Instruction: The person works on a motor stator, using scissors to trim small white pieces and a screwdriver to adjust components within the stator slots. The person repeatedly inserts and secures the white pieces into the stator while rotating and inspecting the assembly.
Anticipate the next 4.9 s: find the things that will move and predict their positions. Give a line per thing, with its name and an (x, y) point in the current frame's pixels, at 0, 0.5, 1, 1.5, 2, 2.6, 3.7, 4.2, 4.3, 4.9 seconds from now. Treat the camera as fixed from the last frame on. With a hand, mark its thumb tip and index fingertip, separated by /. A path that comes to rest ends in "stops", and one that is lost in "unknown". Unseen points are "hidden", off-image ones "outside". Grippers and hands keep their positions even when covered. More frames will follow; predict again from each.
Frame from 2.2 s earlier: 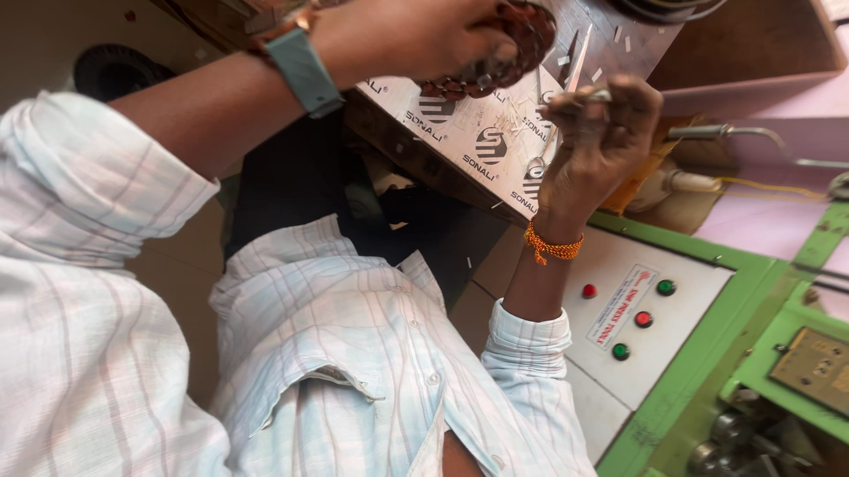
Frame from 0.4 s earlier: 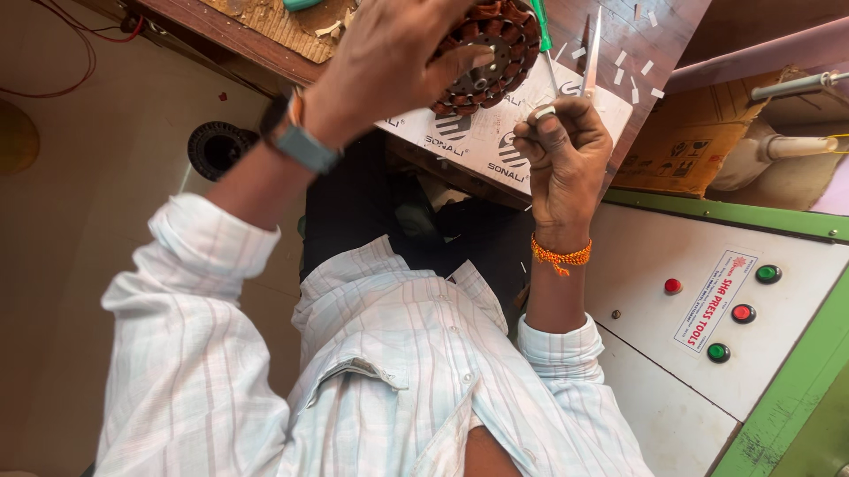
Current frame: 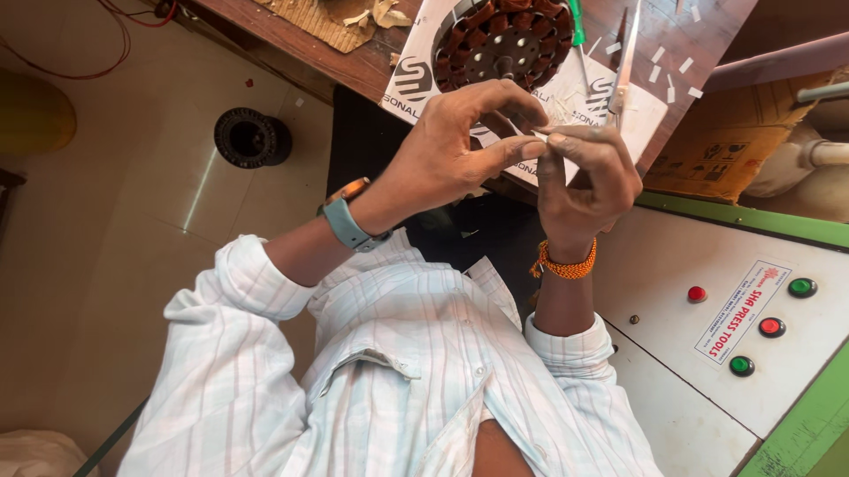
motor stator with copper windings and shaft: (503, 42) (503, 42) (503, 42) (526, 40) (513, 44) (531, 50) (527, 63) (529, 75) stops
small white insulation piece: (541, 135) (534, 136) (556, 151) (592, 94) (538, 69) (546, 80) (530, 97) (572, 83) (565, 89) (553, 86)
left hand: (539, 149)/(538, 118) (536, 138)/(522, 128) (550, 169)/(559, 133) (546, 76)/(542, 16) (526, 50)/outside (536, 65)/(566, 10) (525, 74)/(535, 37) (535, 91)/(549, 49) (532, 92)/(546, 50) (536, 92)/(542, 54)
right hand: (546, 137)/(560, 140) (533, 134)/(548, 138) (570, 145)/(570, 146) (595, 99)/(609, 81) (539, 65)/(547, 69) (549, 82)/(565, 78) (521, 100)/(538, 102) (574, 73)/(603, 74) (561, 79)/(587, 75) (570, 90)/(570, 77)

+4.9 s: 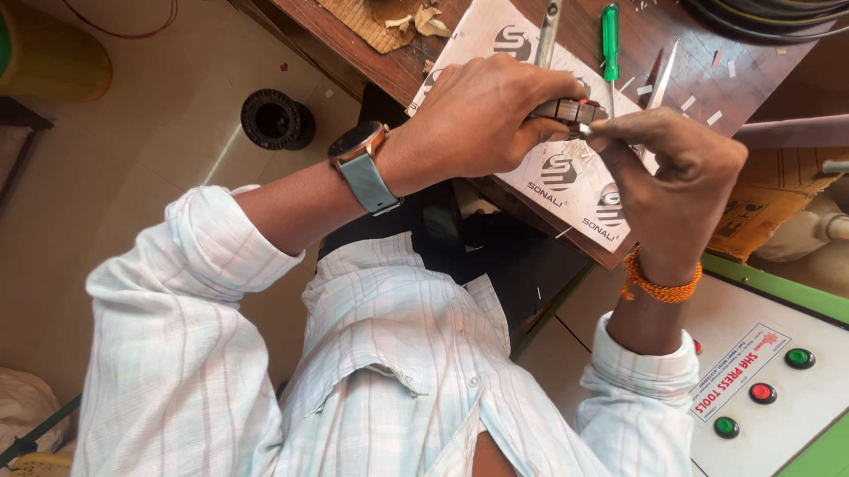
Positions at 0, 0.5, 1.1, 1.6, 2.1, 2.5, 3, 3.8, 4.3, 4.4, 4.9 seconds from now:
motor stator with copper windings and shaft: (557, 113) (556, 113) (567, 108) (582, 114) hidden hidden hidden (560, 135) (578, 125) (554, 165) (523, 170)
small white insulation piece: (585, 129) (573, 126) (570, 119) (580, 120) (582, 116) hidden hidden hidden hidden hidden hidden
left hand: (567, 131)/(579, 94) (566, 128)/(575, 92) (564, 119)/(561, 99) (570, 115)/(554, 105) (573, 115)/(564, 98) (569, 112)/(562, 107) (568, 123)/(561, 109) (566, 118)/(553, 103) (568, 155)/(595, 106) (549, 181)/(569, 132) (529, 188)/(534, 138)
right hand: (602, 136)/(605, 122) (587, 129)/(588, 119) (580, 128)/(580, 126) (590, 124)/(589, 124) (591, 120)/(590, 121) (593, 129)/(585, 124) (580, 139)/(580, 132) (588, 127)/(588, 123) (575, 157)/(606, 117) (559, 172)/(586, 137) (537, 187)/(562, 144)

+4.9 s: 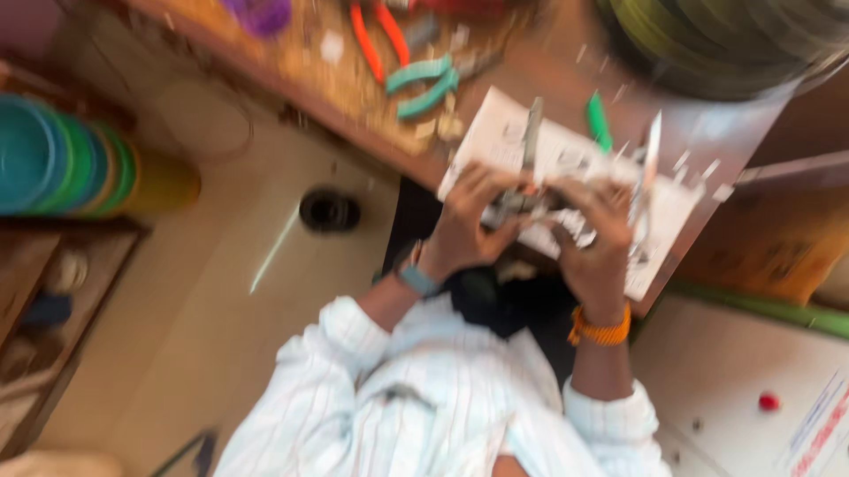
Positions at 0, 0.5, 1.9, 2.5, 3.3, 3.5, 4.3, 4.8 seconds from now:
motor stator with copper windings and shaft: (524, 207) (536, 176) (537, 161) (533, 147) (539, 160) (542, 160) (550, 158) (547, 177)
left hand: (529, 220)/(526, 182) (547, 201)/(533, 152) (551, 195)/(536, 154) (552, 192)/(536, 161) (559, 205)/(546, 164) (561, 203)/(549, 161) (565, 196)/(571, 141) (569, 227)/(565, 192)
right hand: (539, 219)/(553, 183) (536, 188)/(555, 150) (548, 189)/(565, 153) (545, 171)/(557, 146) (558, 194)/(581, 151) (560, 192)/(585, 149) (563, 182)/(588, 156) (570, 191)/(596, 178)

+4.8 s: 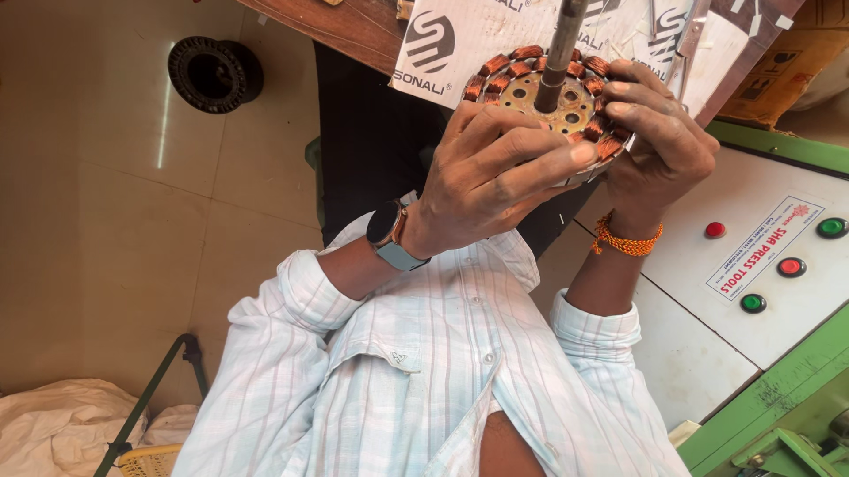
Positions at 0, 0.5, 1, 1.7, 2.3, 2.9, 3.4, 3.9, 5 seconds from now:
motor stator with copper windings and shaft: (549, 113) (540, 122) (549, 118) (588, 2) (470, 11) (507, 9) (528, 1) outside (518, 18)
green-handled screwdriver: outside outside outside outside outside outside (607, 148) (633, 115) (551, 137)
left hand: (578, 190)/(583, 161) (536, 197)/(532, 196) (560, 192)/(567, 159) (605, 110)/outside (470, 40)/outside (491, 40)/outside (505, 74)/outside (510, 68)/outside (514, 70)/outside
right hand: (576, 124)/(615, 105) (572, 140)/(602, 133) (580, 131)/(613, 113) (588, 77)/outside outside outside (580, 143)/(598, 115) (603, 122)/(624, 87) (529, 137)/(541, 103)

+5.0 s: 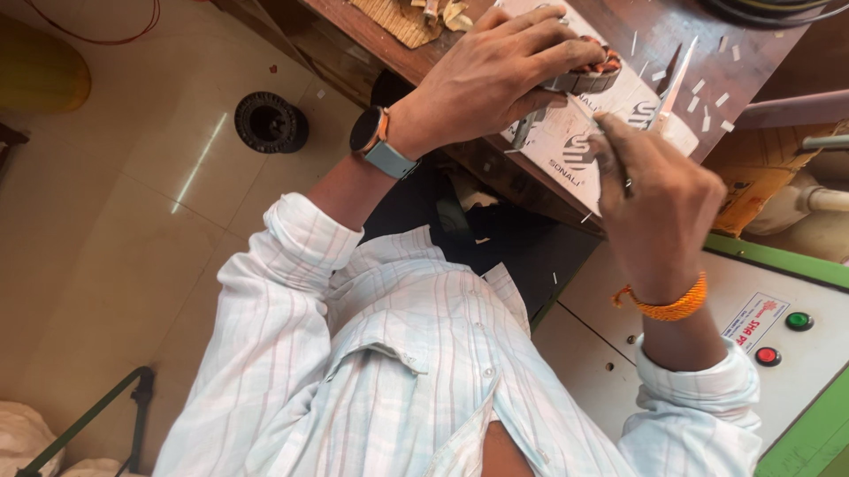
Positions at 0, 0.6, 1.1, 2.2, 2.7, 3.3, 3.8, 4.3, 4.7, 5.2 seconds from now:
motor stator with copper windings and shaft: (568, 69) (575, 61) (610, 63) (618, 67) (620, 68) (615, 68) (587, 70) (603, 58) (631, 54) (640, 57)
small white insulation piece: hidden hidden (607, 89) (605, 91) (612, 90) (613, 79) (603, 67) hidden hidden hidden
green-handled screwdriver: (605, 129) (652, 186) (581, 133) (565, 120) (565, 118) (597, 154) (659, 48) (682, 65) (682, 65) (692, 62)
left hand: (559, 108)/(598, 53) (568, 106)/(590, 49) (589, 102)/(629, 50) (590, 112)/(624, 56) (592, 112)/(630, 58) (595, 123)/outside (587, 114)/outside (580, 115)/outside (588, 133)/(647, 27) (601, 120)/(670, 27)
right hand: (587, 130)/(597, 107) (644, 179)/(638, 154) (604, 134)/(585, 119) (589, 128)/(589, 104) (595, 124)/(587, 107) (613, 154)/(617, 136) (613, 71)/(608, 42) outside (727, 98)/(737, 78) (689, 73)/(711, 56)

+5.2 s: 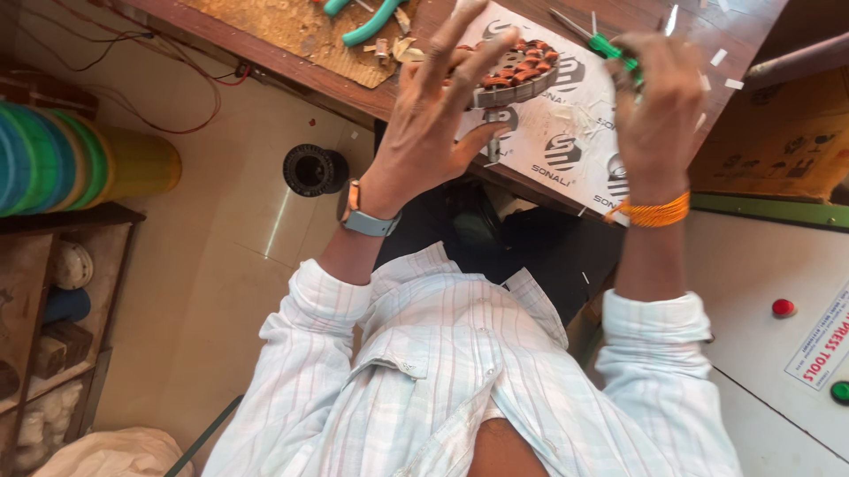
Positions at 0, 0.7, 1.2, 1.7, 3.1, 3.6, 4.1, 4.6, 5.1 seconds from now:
motor stator with copper windings and shaft: (507, 73) (493, 69) (496, 79) (496, 74) (479, 64) stops
green-handled screwdriver: (608, 50) (741, 80) (672, 84) (619, 82) (584, 42) (570, 48) (613, 63) (588, 100) (572, 82)
left hand: (505, 133)/(506, 46) (499, 90)/(478, 3) (506, 99)/(507, 30) (501, 93)/(507, 36) (493, 71)/(498, 14) (486, 70)/(490, 20) (489, 78)/(496, 25) (488, 74)/(499, 21) (494, 68)/(500, 17)
right hand: (605, 62)/(621, 41) (800, 83)/(799, 67) (664, 93)/(787, 49) (585, 89)/(668, 40) (521, 40)/(553, 11) (512, 48)/(534, 28) (560, 54)/(577, 26) (542, 82)/(562, 62) (524, 64)/(540, 47)

